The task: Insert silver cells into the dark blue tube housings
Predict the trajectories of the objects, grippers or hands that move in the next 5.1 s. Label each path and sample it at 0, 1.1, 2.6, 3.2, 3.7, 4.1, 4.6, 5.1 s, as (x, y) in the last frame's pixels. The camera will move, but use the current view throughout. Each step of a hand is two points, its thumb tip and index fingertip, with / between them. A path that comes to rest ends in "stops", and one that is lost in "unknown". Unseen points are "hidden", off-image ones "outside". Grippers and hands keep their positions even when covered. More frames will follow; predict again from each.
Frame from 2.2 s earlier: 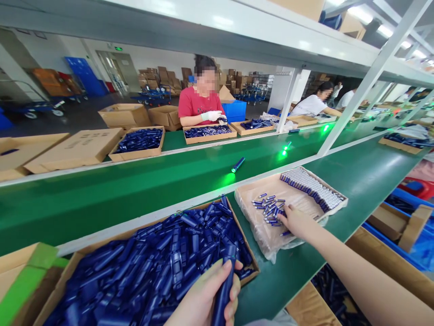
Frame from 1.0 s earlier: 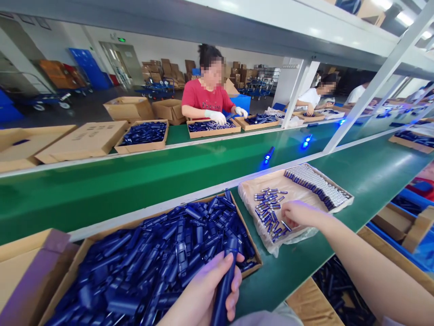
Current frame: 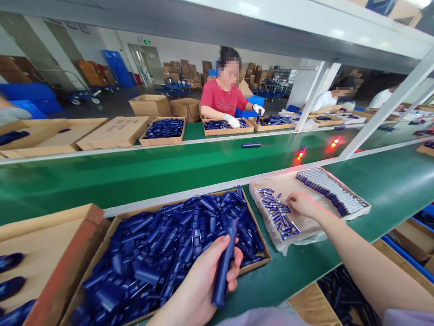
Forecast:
dark blue tube housing: (225, 263) (239, 255) (225, 242) (240, 245) (241, 246) (232, 245) (243, 246) (242, 249)
silver and blue cell: hidden (281, 197) (216, 266) hidden hidden hidden hidden hidden
silver and blue cell: hidden hidden hidden (266, 216) (234, 246) hidden hidden hidden
silver and blue cell: hidden hidden hidden hidden hidden hidden (249, 236) (229, 273)
left hand: (230, 237)/(237, 242) (217, 241)/(234, 244) (204, 231)/(217, 227) (218, 233)/(229, 233) (224, 234)/(231, 239) (214, 236)/(228, 238) (220, 236)/(230, 239) (219, 241)/(226, 244)
right hand: (288, 201)/(288, 203) (285, 200)/(284, 200) (261, 216)/(252, 211) (266, 219)/(263, 214) (237, 258)/(235, 261) (274, 188)/(272, 190) (251, 230)/(248, 219) (236, 279)/(225, 266)

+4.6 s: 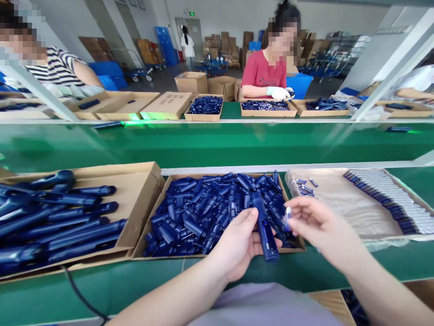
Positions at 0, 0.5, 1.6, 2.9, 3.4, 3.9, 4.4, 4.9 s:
dark blue tube housing: (264, 226) (261, 230) (250, 213) (417, 157) stops
dark blue tube housing: hidden hidden hidden hidden (166, 175) (257, 218) (255, 216) (243, 213)
silver and blue cell: (287, 217) (266, 244) hidden hidden hidden hidden hidden hidden
silver and blue cell: hidden hidden hidden hidden hidden (312, 176) (263, 233) (247, 225)
left hand: (258, 209)/(264, 216) (257, 214)/(261, 219) (246, 205)/(253, 206) (100, 218)/(108, 214) (177, 180)/(169, 168) (250, 229)/(247, 206) (252, 210)/(263, 211) (242, 211)/(249, 212)
right hand: (291, 213)/(287, 202) (275, 251)/(262, 237) (258, 220)/(252, 216) unknown

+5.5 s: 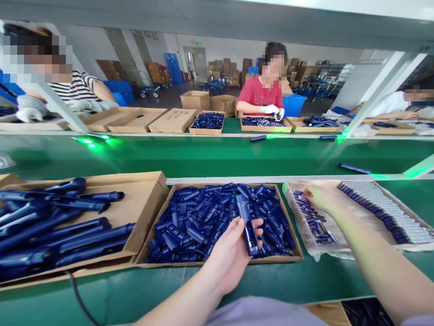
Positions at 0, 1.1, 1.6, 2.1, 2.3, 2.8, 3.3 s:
dark blue tube housing: (247, 225) (251, 228) (247, 227) (254, 233) (256, 232) (259, 236) (247, 223)
silver and blue cell: hidden hidden hidden (312, 199) (314, 195) (261, 235) (248, 234)
left hand: (245, 219)/(246, 220) (252, 221)/(254, 222) (245, 217)/(257, 225) (251, 221)/(259, 227) (251, 222)/(256, 227) (254, 225)/(259, 226) (243, 219)/(247, 219)
right hand: (306, 195)/(306, 196) (261, 236)/(255, 238) (306, 199)/(304, 201) (315, 201)/(314, 200) (311, 200)/(309, 196) (266, 241)/(260, 235) (270, 209)/(262, 206)

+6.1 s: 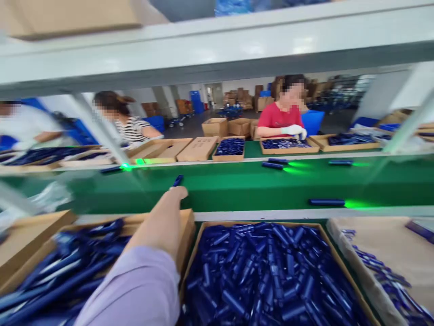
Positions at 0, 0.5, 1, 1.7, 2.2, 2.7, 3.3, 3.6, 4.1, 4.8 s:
dark blue tube housing: hidden hidden (209, 166) outside outside hidden hidden hidden outside outside

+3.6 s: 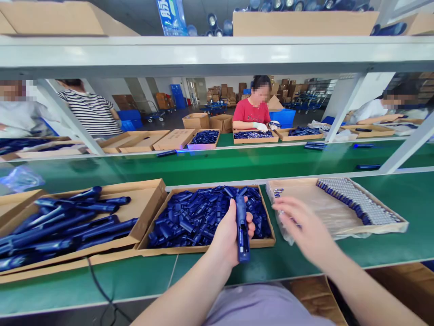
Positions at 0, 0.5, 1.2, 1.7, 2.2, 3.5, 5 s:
dark blue tube housing: (242, 228) (226, 217) (232, 220) (222, 209) (228, 220) (219, 218) (214, 215)
silver and blue cell: hidden hidden hidden hidden (278, 192) (221, 227) (215, 223)
left hand: (238, 200)/(248, 200) (226, 201)/(235, 205) (227, 207)/(235, 207) (220, 202)/(228, 203) (224, 208)/(233, 211) (214, 208)/(223, 208) (211, 207)/(220, 208)
right hand: (284, 212)/(274, 208) (285, 201)/(290, 203) (243, 232)/(241, 237) (269, 191)/(264, 191) (274, 191)/(279, 192) (245, 206)/(245, 208) (237, 212)/(242, 210)

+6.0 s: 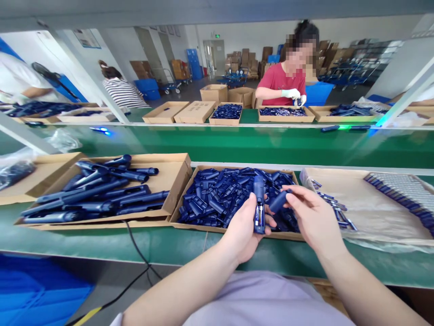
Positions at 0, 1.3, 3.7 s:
dark blue tube housing: (259, 205) (265, 205) (336, 162)
dark blue battery cover: (278, 202) (265, 221) hidden
left hand: (259, 196)/(267, 198) (262, 198)/(271, 203) (208, 168)/(199, 164)
right hand: (284, 197)/(281, 191) (278, 212)/(270, 210) unknown

